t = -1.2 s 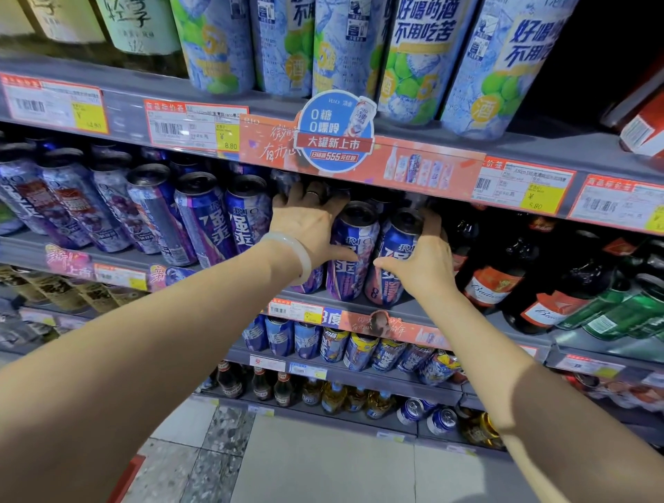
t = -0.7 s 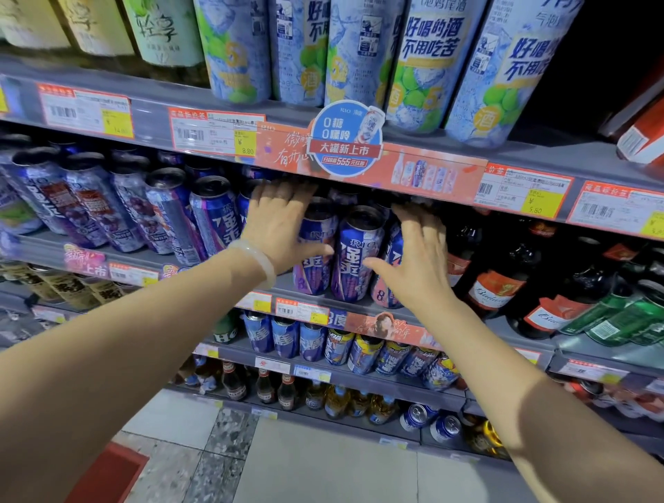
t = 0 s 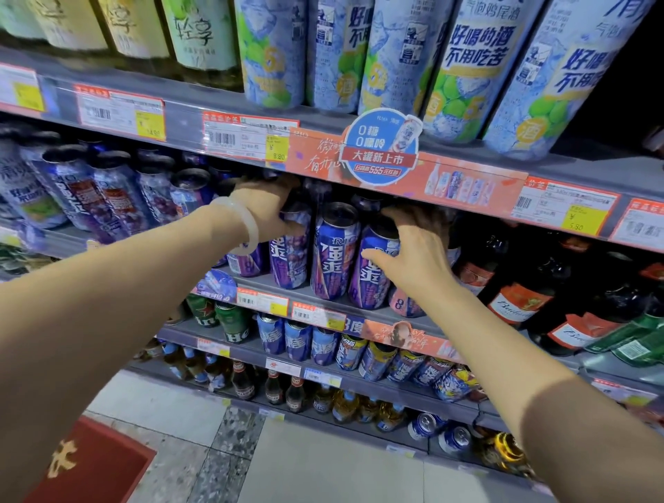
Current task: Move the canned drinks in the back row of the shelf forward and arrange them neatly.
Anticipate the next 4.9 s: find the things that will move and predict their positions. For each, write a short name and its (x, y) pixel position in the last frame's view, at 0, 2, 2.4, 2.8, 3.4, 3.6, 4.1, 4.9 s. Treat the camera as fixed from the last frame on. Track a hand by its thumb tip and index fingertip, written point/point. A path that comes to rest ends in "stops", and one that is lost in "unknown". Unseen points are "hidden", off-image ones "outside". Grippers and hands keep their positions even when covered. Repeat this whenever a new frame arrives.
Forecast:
tall blue-purple cocktail can: (247, 249) (256, 245) (255, 240) (256, 236) (257, 229) stops
tall blue-pink cocktail can: (411, 287) (411, 287) (414, 280) (417, 273) (421, 273) (421, 273) (428, 277) (422, 265)
left hand: (304, 225)/(292, 193) (298, 241)/(292, 198) (257, 238)/(247, 185) unknown
right hand: (361, 249)/(382, 209) (359, 251)/(379, 210) (382, 263)/(411, 219) (402, 265)/(420, 212) (413, 268)/(430, 210) (413, 270)/(433, 210) (535, 295)/(549, 277) (534, 250)/(556, 244)

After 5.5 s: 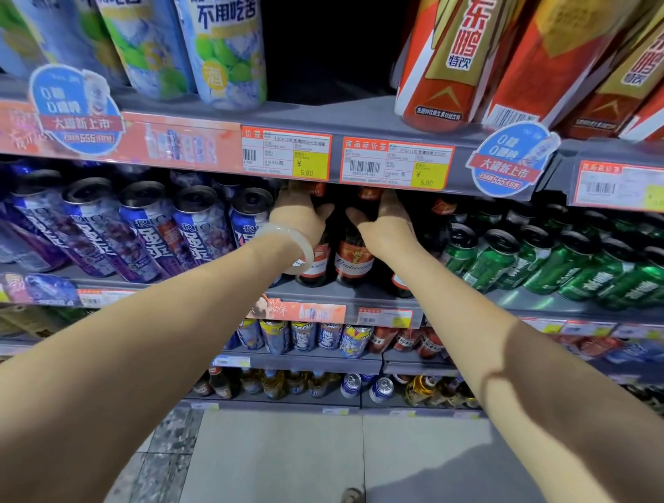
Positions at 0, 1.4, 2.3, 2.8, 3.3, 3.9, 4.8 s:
brown Budweiser bottle: (314, 244) (303, 237) stops
brown Budweiser bottle: (356, 244) (367, 239) (376, 237) stops
brown Budweiser bottle: (412, 254) (408, 243) (396, 244) stops
green Tsingtao can: (453, 254) (453, 254) (449, 264) (451, 263) (461, 268) (464, 260) (464, 260)
green Snow beer can: hidden hidden (517, 269) (517, 269) (520, 257) (528, 266) (530, 278)
left hand: (328, 200)/(303, 190) (385, 217)/(362, 192) (473, 249)/(463, 220) (462, 260)/(463, 225) (510, 274)/(493, 233) (515, 277)/(497, 220) (592, 277)/(571, 232)
right hand: (348, 205)/(377, 189) (412, 221)/(424, 201) (494, 266)/(488, 231) (490, 269)/(485, 231) (522, 267)/(508, 216) (545, 268)/(525, 213) (606, 275)/(596, 237)

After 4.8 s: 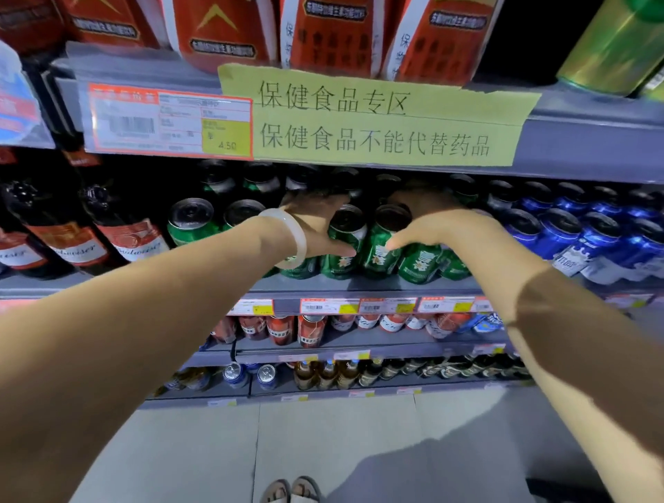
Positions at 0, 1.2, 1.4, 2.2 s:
green Snow beer can: (297, 254) (298, 235) stops
green Snow beer can: (423, 254) (430, 248) (434, 247) (437, 245)
green Snow beer can: (459, 257) (459, 257) (464, 245) (471, 247)
left hand: (355, 249)/(348, 198) (402, 246)/(394, 203) (414, 249)/(409, 196) (444, 241)/(431, 200)
right hand: (383, 246)/(386, 203) (426, 255)/(431, 212) (466, 247)/(462, 192) (471, 224)/(464, 198)

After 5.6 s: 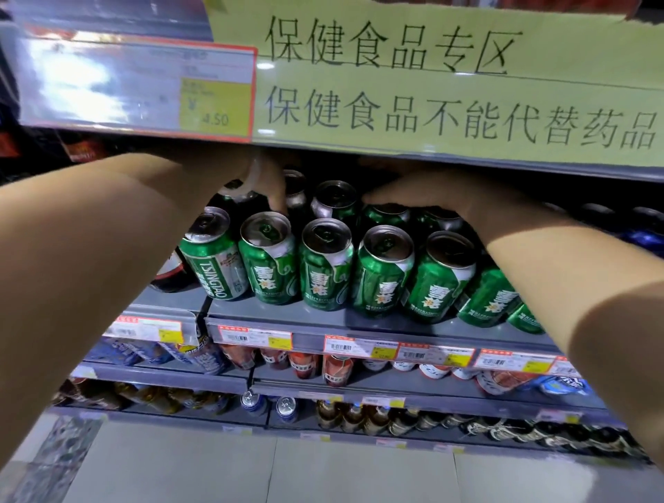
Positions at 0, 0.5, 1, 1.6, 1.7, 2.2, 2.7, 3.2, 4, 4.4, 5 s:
blue and white can: (608, 293) (608, 293) (608, 293) (618, 292) (607, 292) (597, 288) (600, 289) (610, 290) (622, 280) stops
blue and white can: outside outside outside outside outside (651, 293) outside outside outside stops
right hand: (367, 209)/(349, 176) (314, 202)/(317, 189) (431, 245)/(439, 230) outside outside (655, 301)/(634, 242) outside/(648, 233) outside outside outside outside

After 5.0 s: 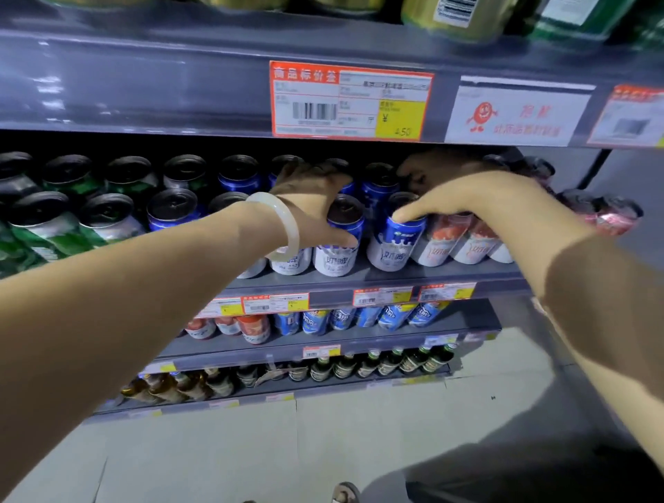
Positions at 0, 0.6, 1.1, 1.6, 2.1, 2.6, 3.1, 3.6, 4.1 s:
blue and white can: (338, 235) (353, 226) stops
blue and white can: (395, 233) (406, 235) (446, 231) stops
pink and white can: (440, 234) (440, 234) (453, 232) (455, 238) (459, 239) (483, 223) stops
pink and white can: hidden (521, 238) (521, 238) (531, 232) (520, 228) (510, 233) (510, 233) (502, 236) (513, 235)
pink and white can: (612, 218) (612, 218) (612, 218) (612, 218) (612, 218) (612, 218) (612, 218) (607, 230) (602, 233)
left hand: (356, 241)/(349, 180) (407, 231)/(386, 189) (460, 236)/(448, 213) (489, 229)/(469, 189) (467, 236)/(455, 206) (482, 234)/(467, 200) (527, 237)/(511, 202) (526, 236)/(520, 204) (520, 242)/(528, 184)
right hand: (386, 220)/(395, 193) (426, 192)/(427, 165) (481, 230)/(480, 208) (503, 211)/(502, 193) (518, 232)/(526, 210) (549, 212)/(545, 185) (547, 236)/(536, 196) (592, 231)/(590, 191) (579, 239)/(599, 173)

